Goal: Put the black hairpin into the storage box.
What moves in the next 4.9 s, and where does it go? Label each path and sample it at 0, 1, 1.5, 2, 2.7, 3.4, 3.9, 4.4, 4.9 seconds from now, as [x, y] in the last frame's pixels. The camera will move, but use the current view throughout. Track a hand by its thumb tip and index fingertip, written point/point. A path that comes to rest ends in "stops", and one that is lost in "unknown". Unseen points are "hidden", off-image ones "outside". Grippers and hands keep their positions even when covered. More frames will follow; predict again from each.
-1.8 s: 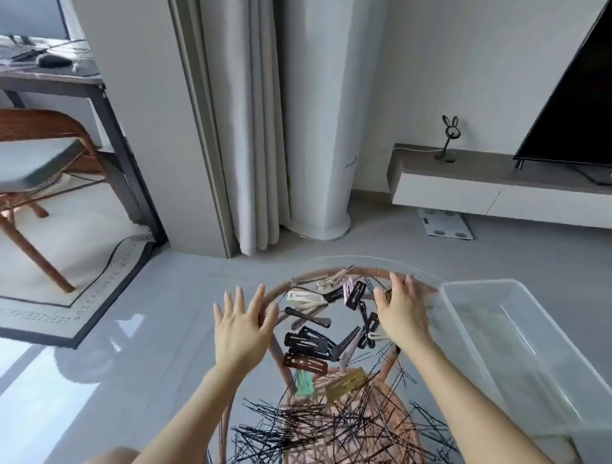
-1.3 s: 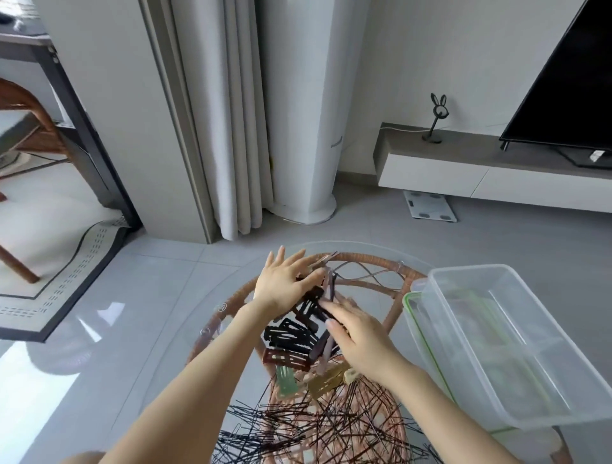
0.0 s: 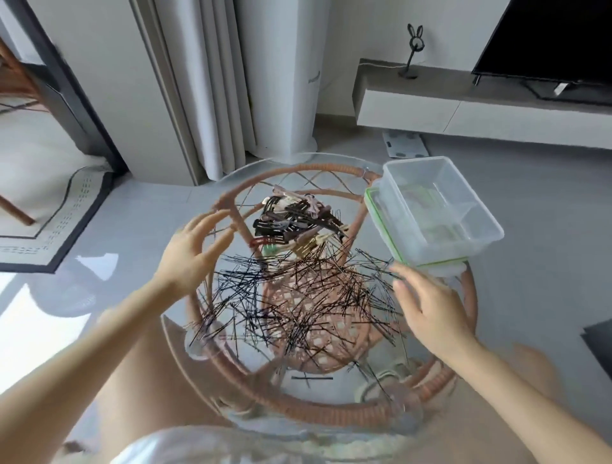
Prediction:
pile of black hairpins: [301, 301] [304, 291] [298, 292] [304, 290] [300, 290] [300, 282] [284, 286] [310, 277] [308, 279]
clear plastic storage box: [438, 210] [438, 210] [438, 210] [438, 210] [422, 210] stops
left hand: [233, 231]/[233, 213] [374, 374]/[373, 341] [375, 329]/[379, 311] [338, 260]/[334, 252] [287, 224]/[285, 214] [299, 305]/[292, 250] [289, 350]/[284, 288] [306, 295]/[301, 261] [298, 254]/[283, 258]
right hand: [395, 280]/[389, 270] [377, 281]/[370, 260] [422, 287]/[413, 269] [348, 274]/[338, 254] [408, 232]/[407, 227] [308, 288]/[325, 244] [278, 306]/[296, 256] [325, 285]/[321, 250] [342, 263]/[339, 245]

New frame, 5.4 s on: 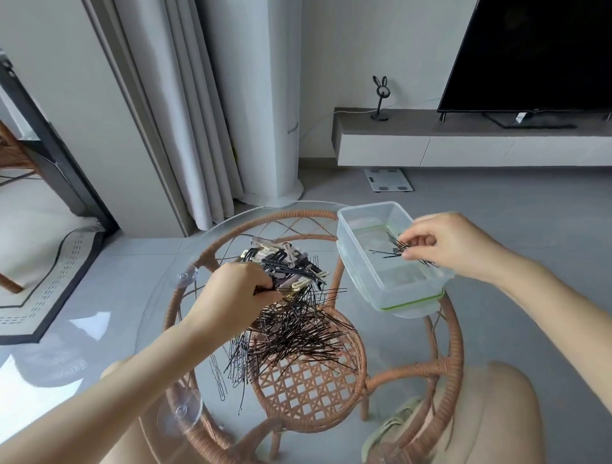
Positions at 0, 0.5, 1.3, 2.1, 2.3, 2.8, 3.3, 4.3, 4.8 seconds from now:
bunch of black hairpins: [397, 249] [394, 278] hidden hidden hidden hidden hidden hidden hidden
bunch of black hairpins: [271, 290] [312, 264] [396, 278] hidden hidden hidden hidden hidden hidden
bunch of black hairpins: hidden hidden hidden hidden hidden [317, 330] [359, 281] hidden hidden
bunch of black hairpins: hidden hidden hidden hidden hidden [267, 334] [260, 328] [337, 269] [412, 261]
left hand: [285, 284]/[269, 291] [321, 263]/[307, 269] [408, 266]/[409, 264] [280, 379]/[264, 304] [288, 353]/[278, 303] [273, 328]/[275, 321] [266, 325]/[269, 322] [329, 266]/[333, 265] [395, 253]/[398, 260]
right hand: [401, 256]/[396, 245] [400, 260]/[388, 252] [449, 264]/[438, 254] [294, 369]/[299, 295] [294, 346]/[289, 306] [316, 330]/[305, 314] [362, 288]/[351, 277] [419, 253]/[413, 254] [457, 258]/[451, 264]

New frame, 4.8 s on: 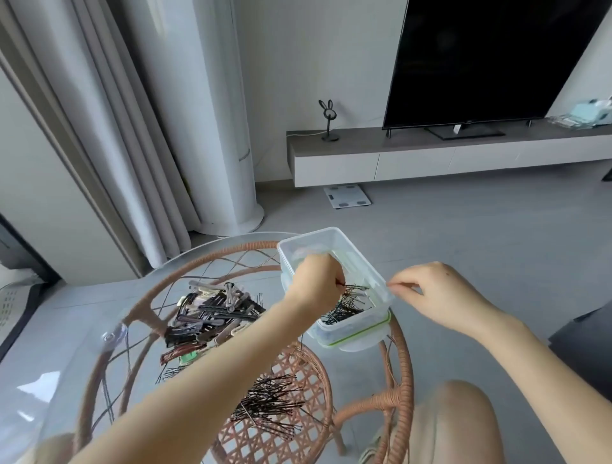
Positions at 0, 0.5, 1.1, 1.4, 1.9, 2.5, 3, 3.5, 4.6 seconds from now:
pile of black hairpins: [260, 397] [260, 397] [260, 397] [233, 386] [227, 381] [237, 392] [245, 381] [236, 388] [236, 388]
bunch of black hairpins: hidden hidden hidden hidden hidden hidden [257, 384] [276, 347] [338, 306]
bunch of black hairpins: hidden hidden hidden hidden hidden hidden [204, 391] [216, 383] [196, 367]
left hand: [333, 285]/[336, 293] [299, 279]/[318, 280] [176, 371]/[191, 358] [199, 412]/[185, 358] [182, 369]/[181, 355] [214, 444]/[231, 356] [216, 397]/[214, 365] [177, 430]/[179, 430] [203, 358]/[190, 361]
right hand: [391, 285]/[388, 291] [341, 335]/[329, 330] [289, 397]/[252, 362] [239, 393]/[260, 330] [211, 390]/[216, 358] [235, 419]/[245, 377] [255, 382]/[264, 380] [282, 339]/[295, 346] [329, 285]/[337, 290]

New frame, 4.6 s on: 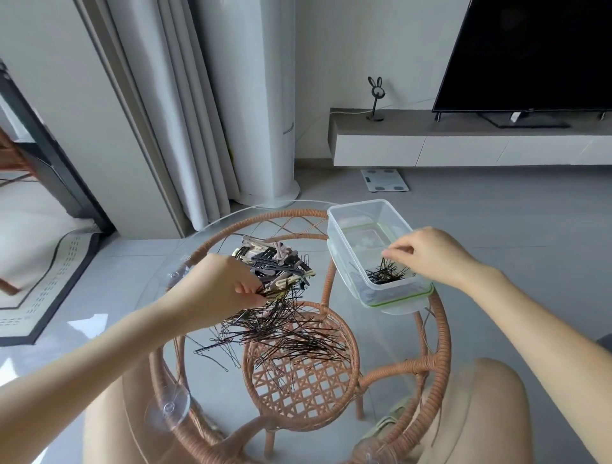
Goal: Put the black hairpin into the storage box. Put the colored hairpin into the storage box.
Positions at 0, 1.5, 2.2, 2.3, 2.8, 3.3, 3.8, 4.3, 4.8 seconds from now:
bunch of dark hair clips: hidden hidden [260, 246] [260, 244] [336, 198] [356, 222] [359, 229] stops
bunch of black and beige clips: hidden hidden [248, 252] [244, 258] [248, 253] [248, 240] [377, 214] hidden hidden
left hand: [267, 294]/[254, 296] [254, 241]/[256, 228] [252, 262]/[250, 246] [250, 266]/[249, 251] [241, 270]/[236, 264] [237, 253]/[232, 243] [367, 222]/[366, 214] [279, 235]/[284, 221] [263, 256]/[261, 243]
right hand: [380, 249]/[385, 256] [302, 259]/[308, 228] [266, 258]/[263, 237] [269, 251]/[264, 236] [343, 204]/[339, 191] [367, 231]/[353, 219] [404, 229]/[395, 223] [304, 238]/[303, 213] [274, 264]/[275, 237]

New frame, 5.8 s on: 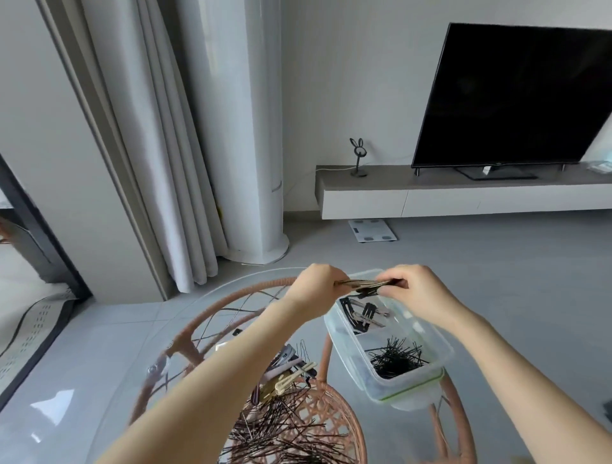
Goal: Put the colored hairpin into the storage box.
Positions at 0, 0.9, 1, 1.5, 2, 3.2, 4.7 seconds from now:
bunch of beige hair clips: [356, 283] [377, 314] [377, 314] [377, 314] [377, 314] hidden hidden
bunch of pink and pale clips: hidden [274, 344] [274, 344] [257, 351] [267, 351] [387, 312] [387, 312]
black snap clips: hidden hidden hidden hidden [243, 360] hidden [287, 293]
bunch of mauve hair clips: hidden hidden hidden hidden [282, 370] [282, 370] [348, 298]
left hand: [347, 282]/[341, 290] [233, 361]/[235, 331] [235, 365]/[234, 327] [242, 357]/[237, 340] [234, 348]/[228, 339] [356, 287]/[357, 275] [291, 286]/[290, 289]
right hand: [378, 291]/[371, 282] [282, 353]/[274, 313] [265, 356]/[264, 309] [251, 359]/[258, 330] [258, 354]/[268, 354] [413, 282]/[403, 277] [341, 308]/[351, 301]

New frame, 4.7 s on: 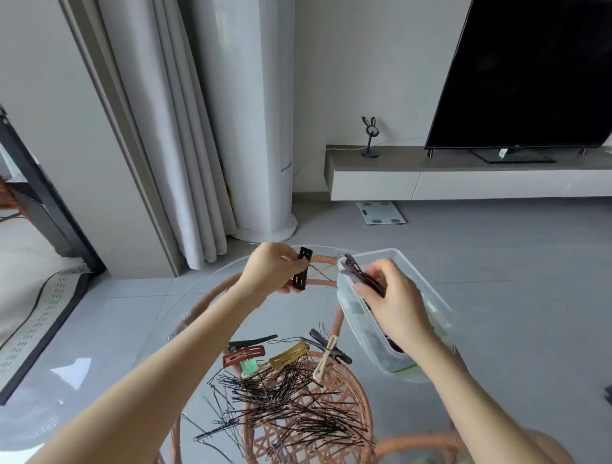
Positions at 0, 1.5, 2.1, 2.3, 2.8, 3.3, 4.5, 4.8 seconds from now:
bunch of mauve hair clips: [361, 275] [372, 290] hidden hidden hidden hidden hidden hidden
brown and black hair clips: [244, 353] [249, 340] [270, 301] [330, 271] hidden hidden hidden hidden
cream and gray hair clips: [326, 354] [322, 339] [371, 298] [402, 264] [384, 282] hidden hidden hidden
green hair clip: [249, 366] [249, 366] [249, 366] [249, 366] [249, 366] [248, 358] [263, 325] [361, 282]
olive yellow hair clip: [289, 356] [289, 356] [289, 356] [289, 356] [289, 356] [289, 356] [305, 337] [387, 276]
long dark purple hair clip: [332, 348] [332, 348] [332, 348] [332, 348] [332, 348] [323, 338] [326, 333] [406, 262]
left hand: [304, 262]/[303, 264] [244, 350]/[241, 337] [262, 307]/[261, 312] [318, 271]/[316, 278] [334, 266]/[340, 259] [254, 345]/[234, 332] [261, 303]/[257, 298] [344, 268]/[342, 265]
right hand: [354, 283]/[365, 277] [334, 348]/[327, 334] [376, 311]/[366, 310] [408, 271]/[410, 287] [399, 268]/[392, 269] [336, 342]/[335, 323] [318, 339]/[325, 339] [407, 265]/[410, 276]

